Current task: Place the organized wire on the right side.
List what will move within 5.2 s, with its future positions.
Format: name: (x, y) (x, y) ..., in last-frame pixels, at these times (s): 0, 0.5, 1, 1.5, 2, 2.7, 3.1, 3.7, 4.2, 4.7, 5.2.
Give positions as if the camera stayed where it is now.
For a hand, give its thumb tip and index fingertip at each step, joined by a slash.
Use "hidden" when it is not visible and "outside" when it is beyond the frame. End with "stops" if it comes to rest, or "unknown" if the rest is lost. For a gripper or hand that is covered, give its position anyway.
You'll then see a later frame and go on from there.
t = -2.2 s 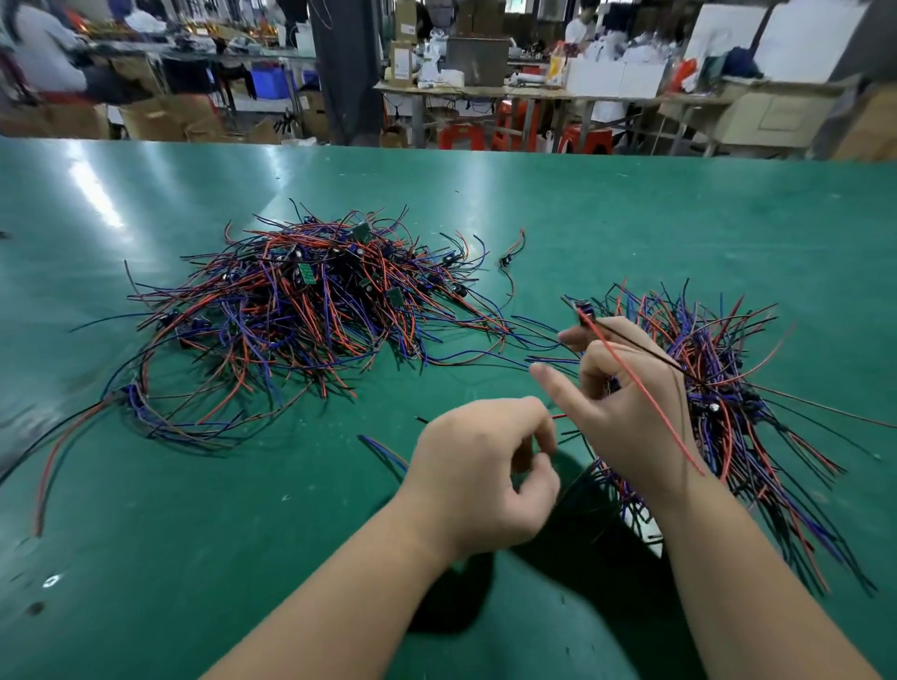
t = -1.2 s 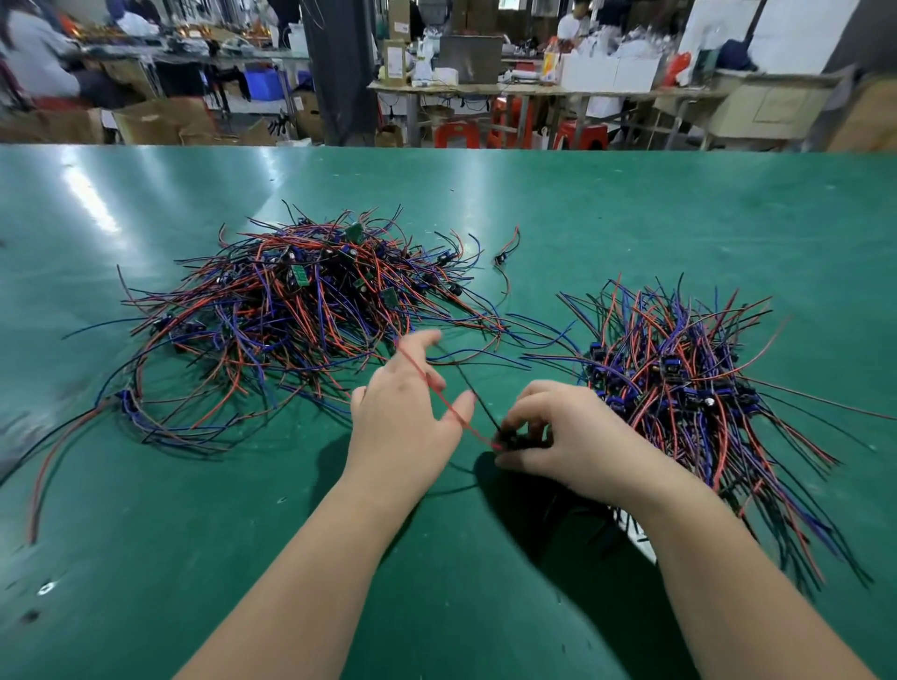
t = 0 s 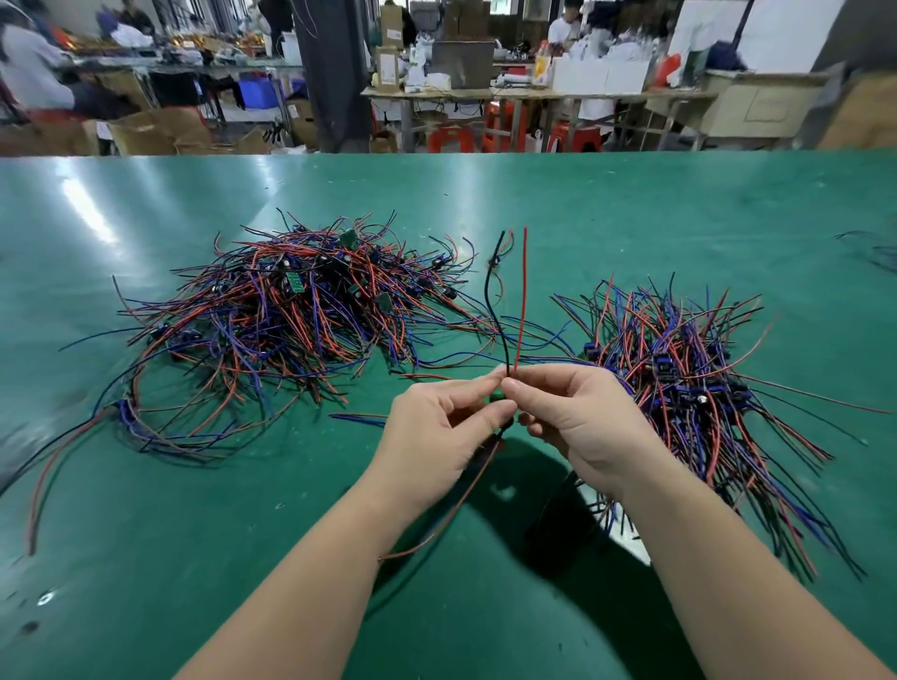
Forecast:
small circuit board with red, black and blue wires: (500, 398) (527, 441) (544, 463) (550, 466) (497, 361) (530, 397) (529, 457) (504, 434) (504, 413) (699, 339) hidden
small circuit board with red, black and blue wires: (376, 419) (376, 419) (376, 419) (376, 419) (376, 419) (376, 419) (376, 419) (376, 419) (376, 419) (455, 423) (499, 375)
left hand: (513, 404)/(516, 368) (541, 448)/(519, 373) (559, 478)/(561, 459) (562, 477)/(565, 461) (487, 360)/(490, 362) (514, 389)/(525, 380) (553, 470)/(541, 464) (539, 427)/(510, 425) (498, 405)/(511, 391) (483, 420)/(457, 401) (495, 381)/(495, 385)
right hand: (500, 387)/(494, 384) (559, 363)/(554, 368) (605, 336)/(614, 335) (627, 318)/(651, 348) (524, 402)/(516, 361) (526, 363)/(525, 371) (577, 331)/(576, 351) (599, 309)/(571, 337) (499, 395)/(501, 393) (681, 325)/(684, 301) (510, 405)/(497, 399)

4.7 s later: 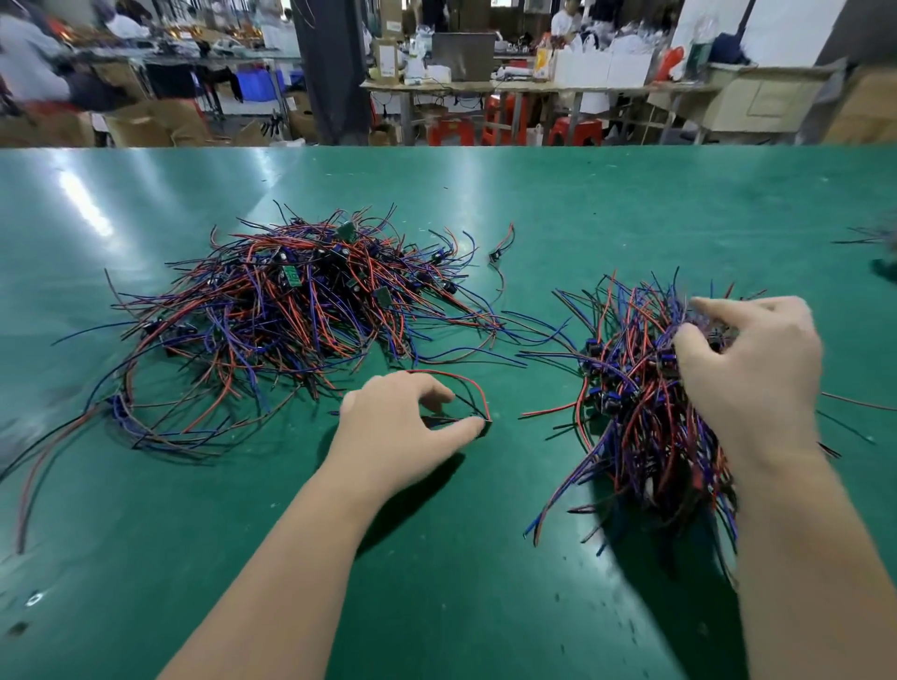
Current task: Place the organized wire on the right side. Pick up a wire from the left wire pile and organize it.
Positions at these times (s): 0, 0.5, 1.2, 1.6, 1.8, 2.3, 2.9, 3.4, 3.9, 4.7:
small circuit board with red, black and blue wires: (455, 419) (501, 370) (511, 367) (522, 386) (513, 393) (534, 412) (525, 396) (464, 350) (556, 365) (515, 404)
left hand: (484, 417)/(458, 397) (497, 376)/(497, 381) (497, 366)/(527, 397) (502, 368)/(524, 427) (520, 400)/(518, 411) (538, 411)/(537, 440) (540, 410)/(537, 414) (461, 349)/(474, 362) (535, 410)/(554, 385) (538, 401)/(526, 422)
right hand: (687, 320)/(690, 296) (511, 401)/(498, 394) (528, 354)/(508, 332) (522, 358)/(529, 350) (509, 369)/(522, 365) (555, 380)/(556, 378) (697, 303)/(699, 311) (510, 413)/(496, 371) (563, 333)/(551, 344) (644, 300)/(650, 315)

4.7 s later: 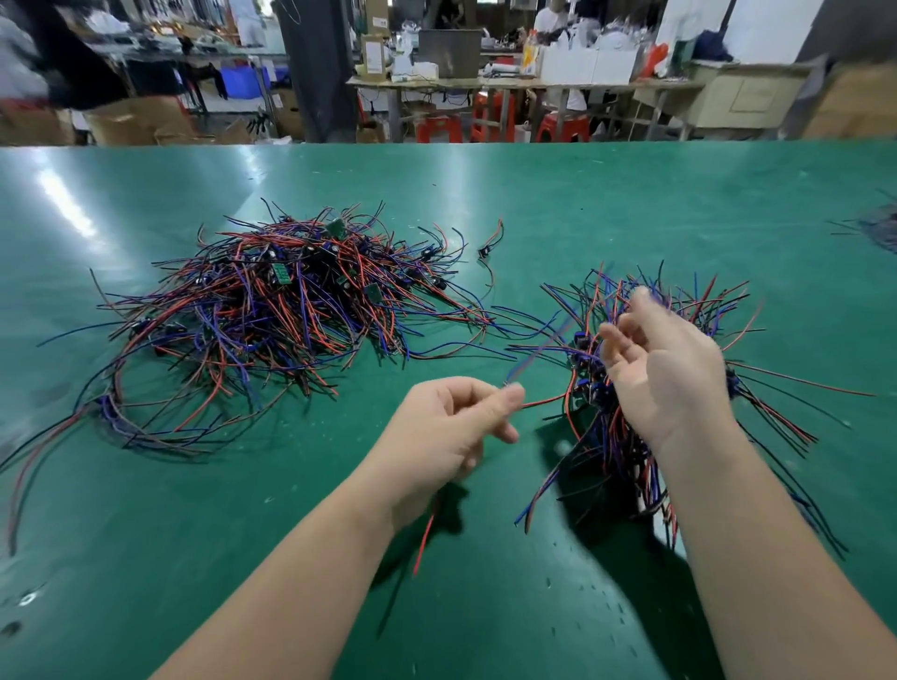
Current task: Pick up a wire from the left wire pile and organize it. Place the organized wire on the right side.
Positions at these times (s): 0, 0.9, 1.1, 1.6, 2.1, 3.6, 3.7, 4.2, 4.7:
small circuit board with red, black and blue wires: (505, 394) (689, 342) (664, 343) hidden hidden hidden hidden hidden hidden
small circuit board with red, black and blue wires: hidden hidden (307, 330) (330, 313) (541, 350) (521, 415) (526, 429) (524, 475) (503, 353)
left hand: (527, 391)/(516, 412) (356, 379)/(353, 337) (323, 376)/(330, 331) (366, 313)/(368, 305) (560, 436)/(548, 369) (540, 429)/(530, 420) (546, 442)/(537, 432) (536, 445)/(561, 433) (499, 354)/(486, 359)
right hand: (629, 292)/(635, 306) (678, 345)/(680, 324) (650, 340)/(648, 318) (621, 331)/(603, 317) (546, 314)/(511, 325) (570, 326)/(572, 332) (590, 317)/(593, 322) (645, 283)/(597, 318) (511, 358)/(491, 340)

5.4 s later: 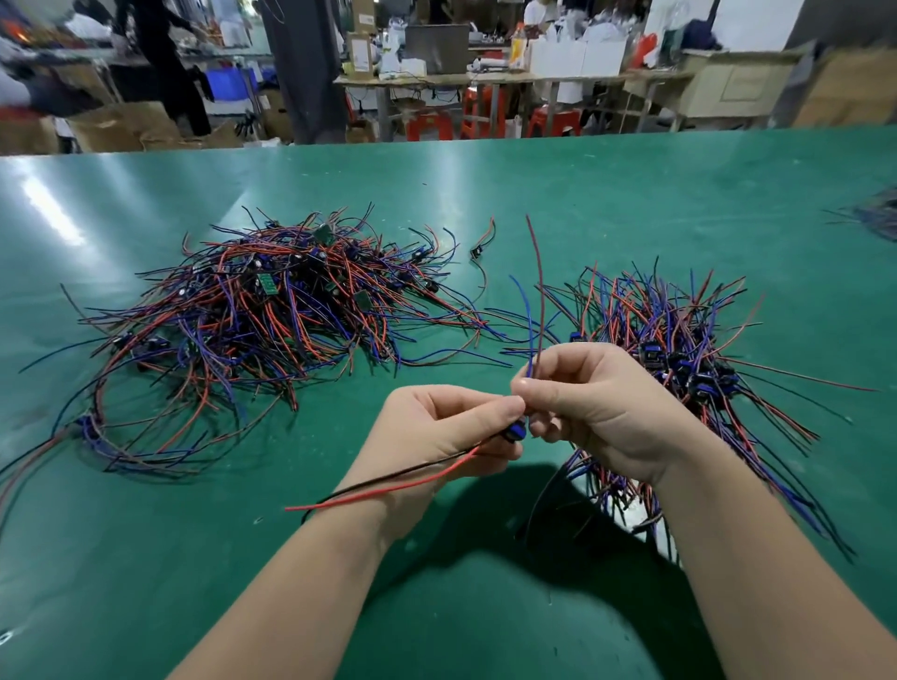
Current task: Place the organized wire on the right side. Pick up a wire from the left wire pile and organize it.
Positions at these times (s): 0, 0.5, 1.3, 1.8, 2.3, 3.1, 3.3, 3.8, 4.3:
small circuit board with red, black and blue wires: (516, 428) (532, 456) (480, 378) (615, 338) (598, 347) hidden hidden hidden hidden
small circuit board with red, black and blue wires: hidden hidden hidden hidden (300, 368) (503, 412) (522, 405) (479, 400) (508, 378)
left hand: (527, 415)/(529, 419) (539, 447)/(541, 448) (464, 374)/(480, 355) (421, 375)/(422, 319) (288, 386)/(304, 348) (500, 375)/(470, 328) (515, 389)/(525, 417) (513, 413)/(487, 399) (508, 392)/(504, 389)
right hand: (516, 394)/(521, 395) (597, 320)/(614, 324) (468, 388)/(471, 374) (594, 320)/(594, 311) (589, 341)/(581, 329) (532, 335)/(520, 339) (558, 318)/(532, 325) (494, 388)/(488, 379) (512, 365)/(506, 346)

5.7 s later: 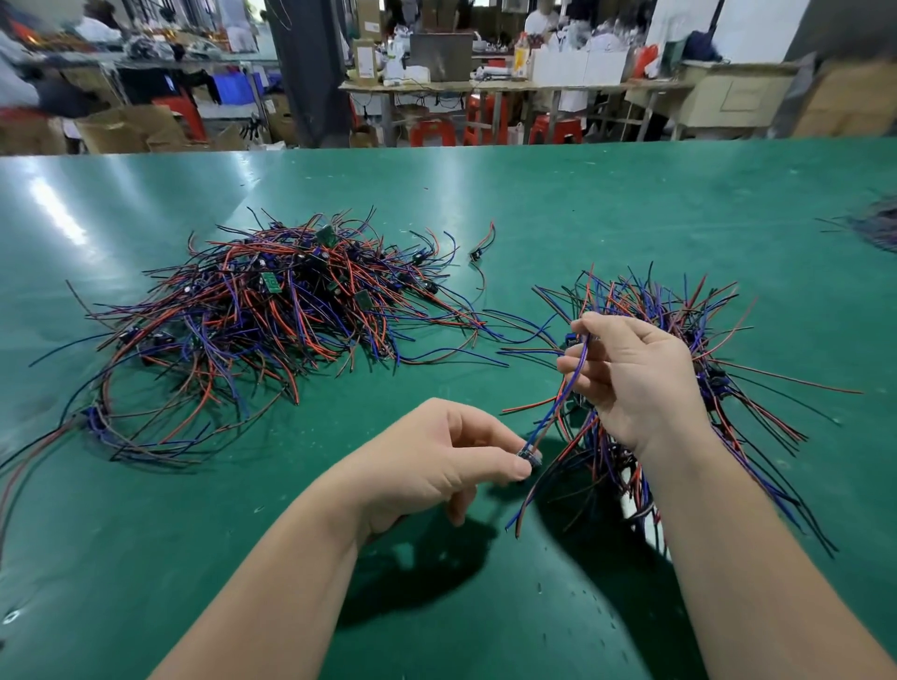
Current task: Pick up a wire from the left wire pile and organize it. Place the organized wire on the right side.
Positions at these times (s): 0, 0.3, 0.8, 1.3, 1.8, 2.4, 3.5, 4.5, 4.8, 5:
small circuit board with red, black and blue wires: (530, 456) (535, 471) (465, 354) (477, 357) (494, 388) (529, 423) (635, 338) hidden hidden hidden
small circuit board with red, black and blue wires: hidden hidden hidden hidden hidden hidden (282, 373) (489, 387) (485, 379) (503, 362)
left hand: (528, 471)/(536, 468) (537, 480)/(567, 474) (488, 373)/(451, 362) (422, 352)/(465, 370) (513, 407)/(507, 407) (541, 450)/(524, 445) (319, 378)/(306, 361) (483, 433)/(532, 411) (464, 407)/(497, 319) (473, 368)/(464, 317)
right hand: (580, 316)/(576, 328) (604, 309)/(573, 331) (486, 375)/(470, 361) (507, 351)/(498, 353) (508, 347)/(510, 357) (618, 289)/(617, 303) (607, 327)/(620, 288) (469, 417)/(452, 341) (489, 369)/(484, 361) (532, 330)/(516, 329)

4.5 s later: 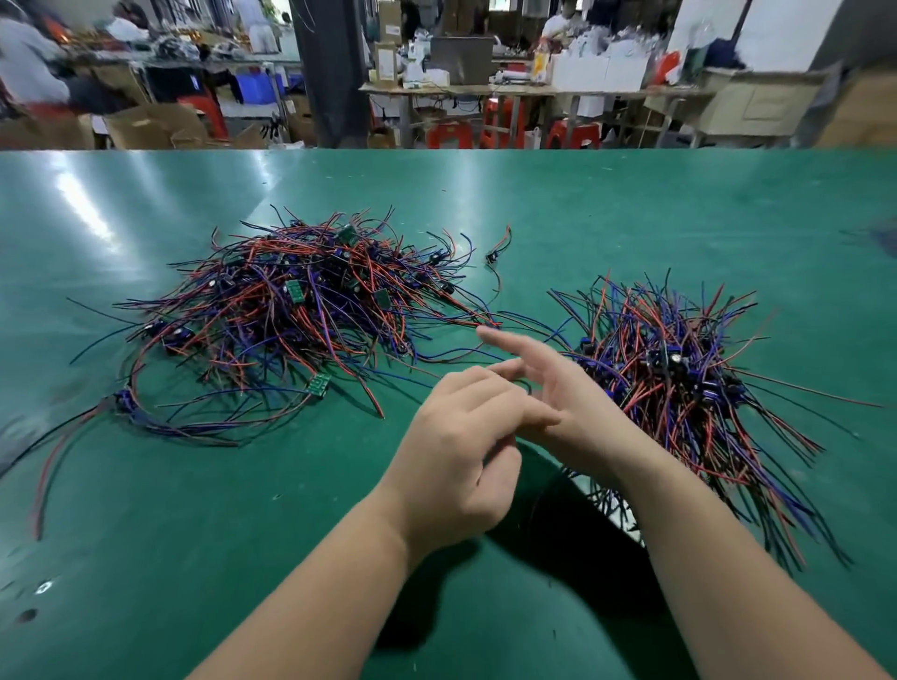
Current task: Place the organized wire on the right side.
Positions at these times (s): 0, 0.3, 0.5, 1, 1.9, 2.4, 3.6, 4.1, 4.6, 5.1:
small circuit board with red, black and blue wires: (505, 386) (502, 377) (519, 361) (514, 348) (512, 375) (518, 413) (543, 445) (481, 353) (537, 355) (524, 387)
left hand: (497, 430)/(547, 411) (480, 403)/(518, 318) (490, 366)/(482, 316) (498, 364)/(507, 358) (511, 382)/(511, 394) (527, 415)/(526, 429) (541, 439)/(557, 432) (465, 347)/(470, 353) (521, 410)/(534, 367) (534, 403)/(530, 388)
right hand: (484, 414)/(469, 339) (505, 368)/(500, 360) (549, 331)/(533, 330) (540, 350)/(528, 320) (518, 364)/(524, 364) (596, 319)/(586, 323) (654, 286)/(601, 307) (508, 382)/(505, 340) (547, 336)/(543, 341) (521, 364)/(515, 357)

